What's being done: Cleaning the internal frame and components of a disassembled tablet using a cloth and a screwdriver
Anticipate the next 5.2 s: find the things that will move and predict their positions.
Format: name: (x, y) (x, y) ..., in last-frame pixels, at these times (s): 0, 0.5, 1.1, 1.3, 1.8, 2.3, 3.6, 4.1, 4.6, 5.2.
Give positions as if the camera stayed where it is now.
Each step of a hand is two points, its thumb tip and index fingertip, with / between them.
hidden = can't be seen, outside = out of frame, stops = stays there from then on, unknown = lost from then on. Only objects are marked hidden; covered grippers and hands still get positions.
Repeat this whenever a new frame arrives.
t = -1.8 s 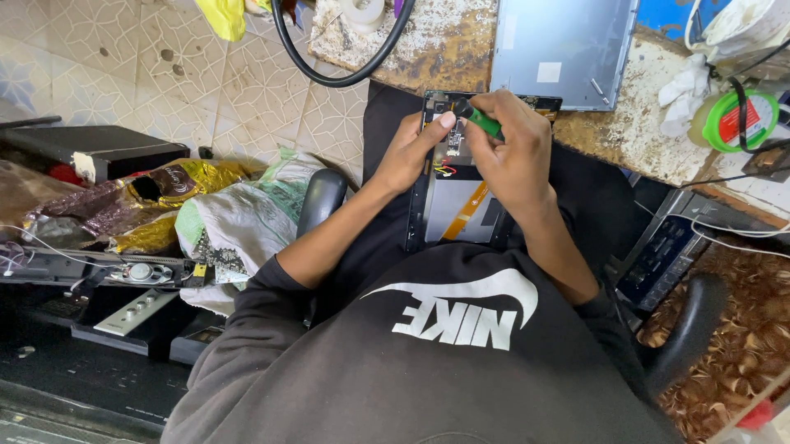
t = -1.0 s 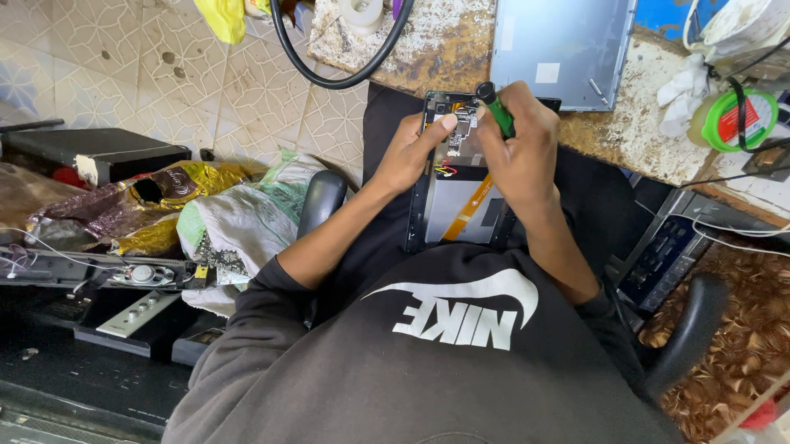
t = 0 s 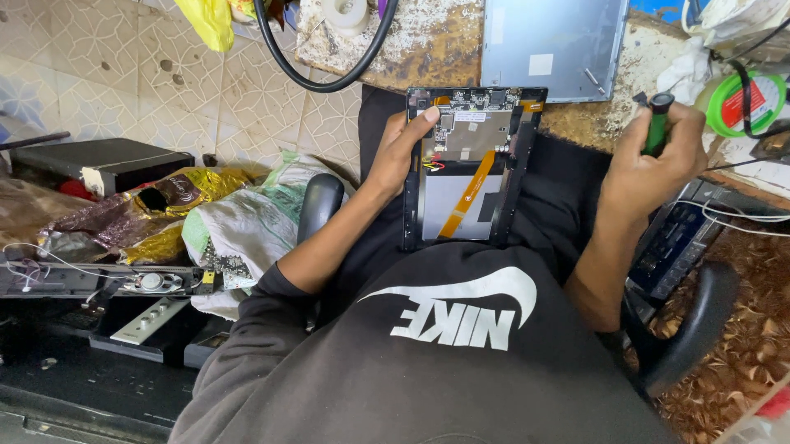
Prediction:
green-handled screwdriver: (655, 133) (600, 163) (619, 161) (631, 161) (644, 141) (624, 124) (624, 110) (618, 108) (629, 98) (621, 80)
left hand: (435, 112)/(416, 137) (435, 109)/(430, 131) (435, 110)/(428, 133) (435, 110)/(434, 132) (435, 109)/(448, 119) (435, 108)/(449, 119) (434, 107)/(441, 124) (433, 108)/(434, 127) (431, 110)/(430, 132) (429, 113)/(418, 135)
right hand: (650, 110)/(655, 126) (594, 151)/(600, 140) (603, 145)/(609, 143) (609, 137)/(627, 155) (625, 130)/(627, 132) (610, 128)/(624, 107) (620, 109)/(621, 98) (610, 114)/(624, 81) (607, 109)/(633, 80) (613, 97)/(631, 76)

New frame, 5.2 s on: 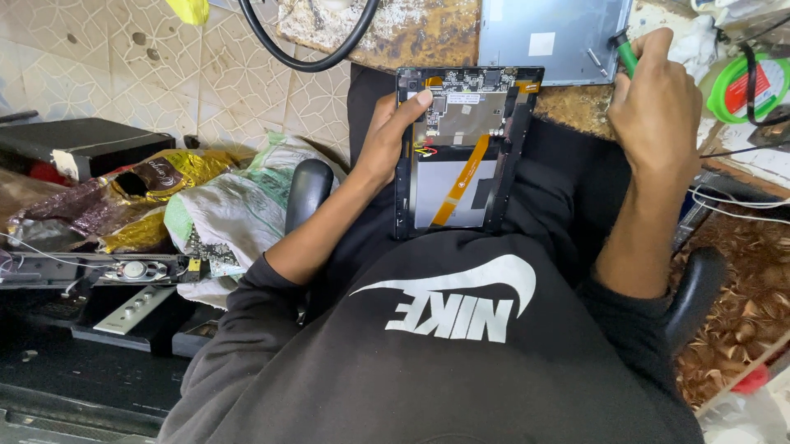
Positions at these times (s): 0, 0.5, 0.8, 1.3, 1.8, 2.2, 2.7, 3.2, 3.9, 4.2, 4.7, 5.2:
green-handled screwdriver: (630, 60) (634, 61) (653, 67) (655, 93) (649, 158) (599, 174) (564, 145) (614, 130) (594, 115) (591, 114) (587, 111) (583, 110)
left hand: (428, 95)/(416, 119) (428, 95)/(419, 118) (428, 96)/(426, 117) (431, 96)/(429, 117) (432, 95)/(434, 114) (439, 108)/(437, 115) (441, 111)/(442, 116) (441, 115)/(434, 126) (435, 113)/(436, 118) stops
right hand: (620, 79)/(641, 56) (622, 81)/(644, 59) (622, 80)/(657, 79) (620, 96)/(652, 113) (639, 127)/(611, 136) (629, 169)/(588, 169) (535, 126)/(542, 113) (645, 136)/(614, 125) (634, 117)/(596, 105) (634, 114)/(594, 102) (629, 109)/(588, 100) (625, 106)/(588, 97)

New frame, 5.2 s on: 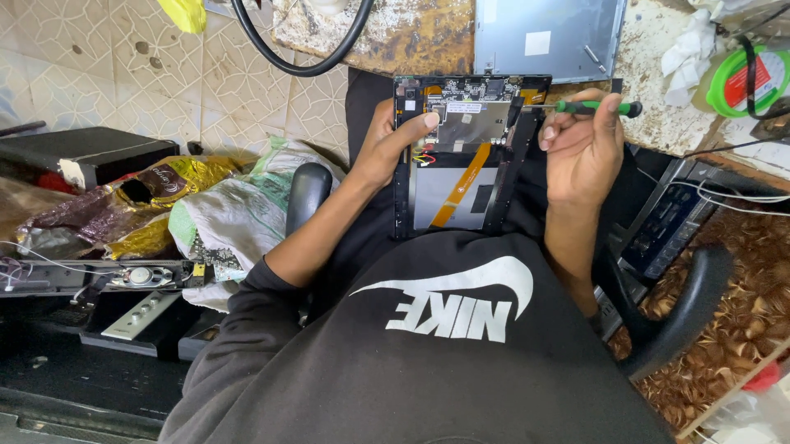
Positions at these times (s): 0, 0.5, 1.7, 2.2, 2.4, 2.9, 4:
green-handled screwdriver: (578, 107) (569, 111) (583, 118) (597, 129) (628, 143) (537, 139) (580, 104)
right hand: (620, 103)/(582, 95) (604, 103)/(567, 103) (618, 108)/(583, 107) (633, 110)/(589, 110) (629, 125)/(606, 135) (516, 118)/(513, 101) (553, 102)/(550, 96)

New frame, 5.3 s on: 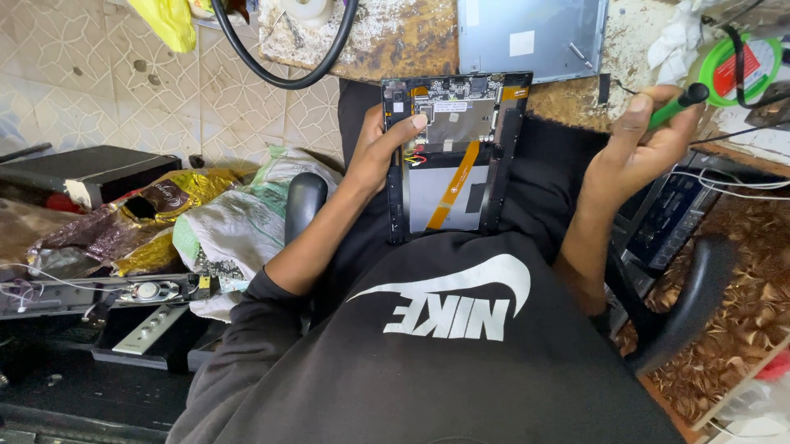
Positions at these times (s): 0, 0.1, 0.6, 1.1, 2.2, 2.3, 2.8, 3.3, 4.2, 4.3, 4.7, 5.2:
green-handled screwdriver: (663, 113) (657, 120) (609, 135) (605, 158) (546, 151) (535, 155) (508, 185) (508, 190) (633, 77) stops
black tape strip: (621, 86) (627, 90) (611, 105) (599, 117) stops
left hand: (422, 119)/(420, 125) (423, 117)/(421, 125) (421, 118)/(423, 119) (415, 116)/(416, 123) (437, 149)/(430, 131) (437, 149)/(428, 132) (435, 149)/(424, 131) (430, 145)/(420, 128) stops
right hand: (646, 98)/(647, 92) (657, 106)/(657, 102) (603, 128)/(604, 111) (592, 145)/(610, 107) (540, 136)/(521, 137) (524, 134)/(513, 134) (498, 162)/(492, 149) (498, 171)/(492, 161) (481, 170)/(492, 149) (482, 163)/(491, 143) (497, 135)/(499, 136) (503, 148)/(503, 154)

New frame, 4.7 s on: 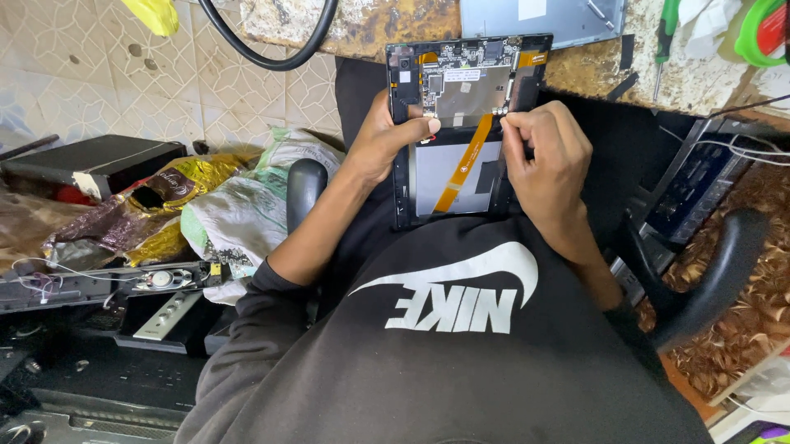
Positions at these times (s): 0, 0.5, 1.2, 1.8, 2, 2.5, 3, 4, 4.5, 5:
small square of black tape: hidden hidden hidden (534, 127) (595, 90) (586, 78) stops
right hand: (508, 113)/(510, 115) (514, 127)/(514, 134) (505, 131)/(510, 108) (541, 126)/(538, 127) (610, 84)/(609, 87) (591, 74)/(614, 61) (560, 108)/(561, 103) (515, 119)/(518, 119) (515, 120)/(517, 120) (510, 126)/(518, 115)

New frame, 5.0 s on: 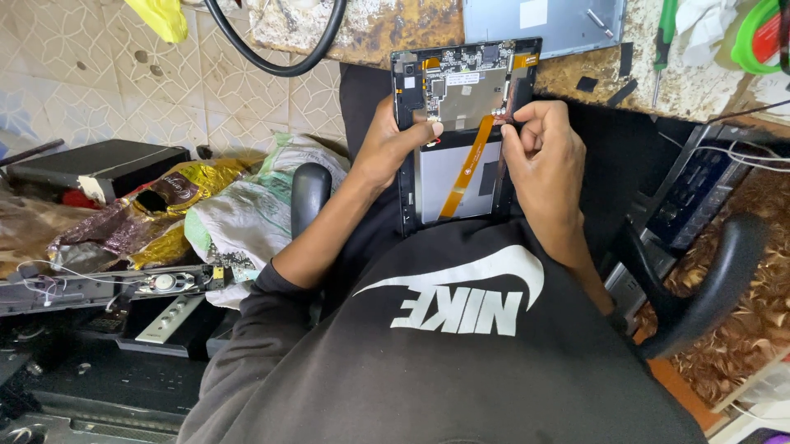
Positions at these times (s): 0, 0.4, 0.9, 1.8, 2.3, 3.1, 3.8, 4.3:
left hand: (437, 126)/(428, 117) (434, 127)/(429, 110) (432, 130)/(422, 122) (437, 131)/(431, 115) (437, 133)/(430, 119) (435, 150)/(424, 147) (433, 147)/(421, 143) (428, 141)/(417, 135)
right hand: (514, 129)/(521, 119) (501, 129)/(512, 125) (508, 143)/(505, 151) (513, 148)/(506, 145) (505, 144)/(504, 129) (503, 139)/(504, 141) (490, 146)/(491, 151) (475, 195)/(473, 190)

